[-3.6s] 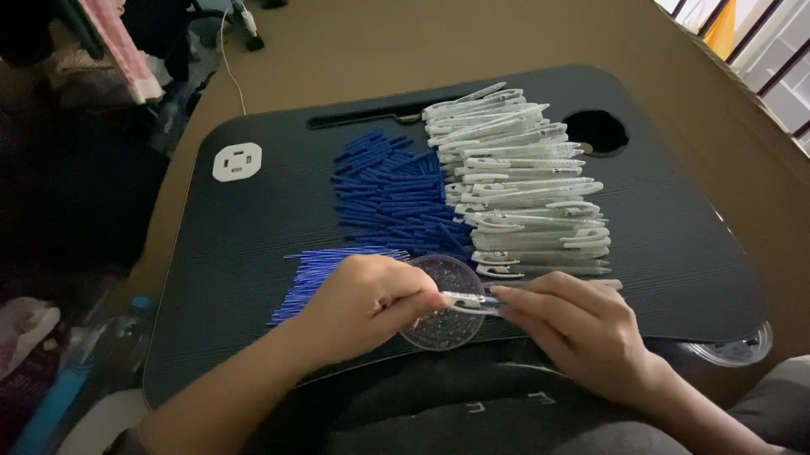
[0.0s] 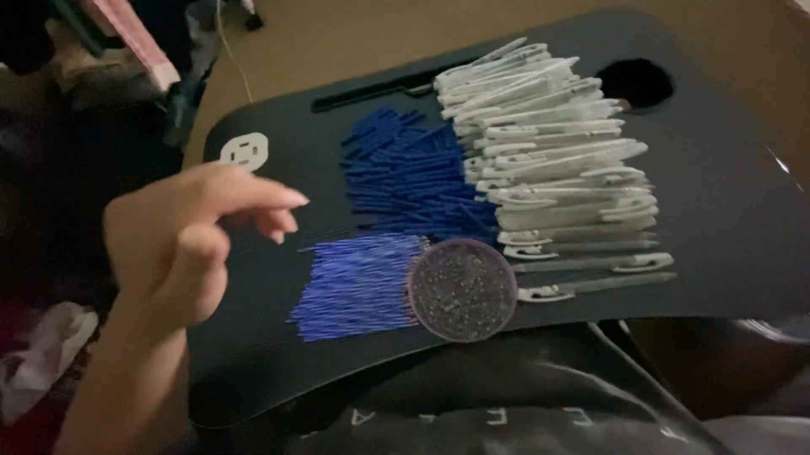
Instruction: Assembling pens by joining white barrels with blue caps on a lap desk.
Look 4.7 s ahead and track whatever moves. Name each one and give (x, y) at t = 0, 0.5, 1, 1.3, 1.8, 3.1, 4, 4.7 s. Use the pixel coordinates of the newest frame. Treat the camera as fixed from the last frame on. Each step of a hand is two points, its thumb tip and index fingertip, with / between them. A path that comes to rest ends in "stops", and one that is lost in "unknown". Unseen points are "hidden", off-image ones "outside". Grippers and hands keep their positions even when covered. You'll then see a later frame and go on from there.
black lap desk: (471, 195) (471, 195) (425, 219) (430, 210) (435, 208) (442, 207) stops
white pen barrel: (595, 287) (595, 287) (595, 287) (595, 287) (595, 287) (570, 330) (540, 291) (532, 291)
left hand: (211, 227)/(297, 202) (30, 391)/(154, 319) (151, 264)/(120, 248) (154, 258)/(141, 254) (164, 256)/(180, 274) (283, 297)/(263, 236) (424, 286)/(416, 279) (436, 308)/(434, 299)

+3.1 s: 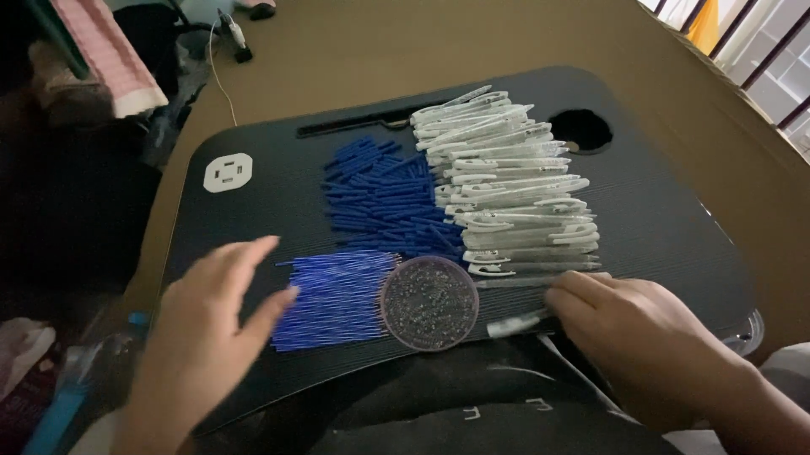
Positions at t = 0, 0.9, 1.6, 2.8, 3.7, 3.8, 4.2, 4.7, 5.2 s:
white pen barrel: (547, 317) (516, 276) (511, 276) (543, 261) (540, 264) (538, 267) (518, 274) (516, 282) (513, 286)
thin blue ink refill: hidden hidden hidden hidden (345, 249) (345, 248) (408, 282) (423, 289) (423, 279)
left hand: (291, 295)/(276, 239) (420, 291)/(412, 285) (431, 309)/(428, 302) (350, 252)/(354, 250) (335, 256)/(336, 247) (335, 257)/(337, 251) (382, 295)/(384, 295) (394, 297)/(406, 296) (401, 283)/(410, 255)
right hand: (591, 360)/(548, 309) (521, 276)/(517, 268) (518, 274)/(510, 266) (531, 263)/(535, 253) (531, 267)/(531, 257) (529, 270)/(529, 258) (525, 271)/(525, 270) (521, 276)/(519, 276) (512, 286)/(512, 280)

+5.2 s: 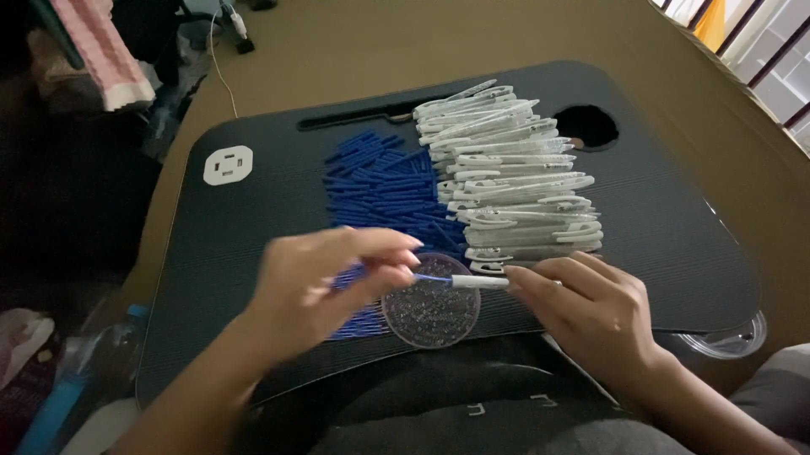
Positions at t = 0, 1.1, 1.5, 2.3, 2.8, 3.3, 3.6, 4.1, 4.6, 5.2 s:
white pen barrel: (514, 284) (546, 267) (533, 265) (516, 289) (525, 268) (525, 267) (525, 268) (525, 269) (522, 275) (500, 315)
thin blue ink refill: (424, 277) (619, 251) (492, 221) (485, 286) hidden hidden hidden hidden hidden hidden
blue pen cap: hidden hidden (363, 190) (406, 218) (431, 259) (431, 265) (431, 266) (431, 265) (434, 271) (450, 312)
left hand: (401, 280)/(411, 252) (338, 234)/(339, 240) (351, 237)/(370, 245) (402, 281)/(425, 260) (391, 277)/(410, 264) (389, 278)/(411, 263) (389, 278)/(409, 264) (387, 275)/(407, 263) (391, 280)/(414, 270) (437, 325)/(429, 318)
right hand: (514, 284)/(514, 278) (535, 280)/(528, 276) (528, 291)/(525, 275) (516, 301)/(512, 287) (546, 280)/(533, 263) (549, 281)/(533, 261) (547, 281)/(532, 265) (547, 281)/(530, 264) (543, 283)/(528, 267) (512, 312)/(509, 300)

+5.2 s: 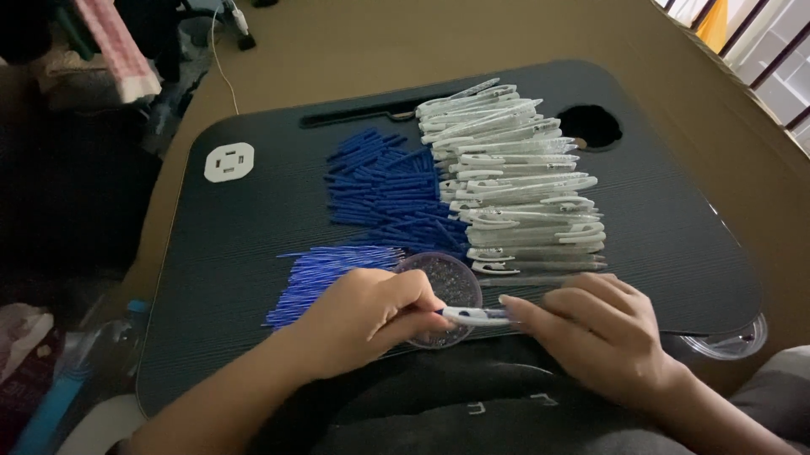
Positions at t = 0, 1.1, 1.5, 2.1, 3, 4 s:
white pen barrel: (547, 281) (547, 281) (547, 281) (547, 281) (588, 242) (524, 277)
left hand: (440, 326)/(432, 319) (441, 328)/(451, 286) (437, 325)/(450, 281) (430, 312)/(441, 276) (426, 292)/(433, 291) (425, 283)/(438, 275)

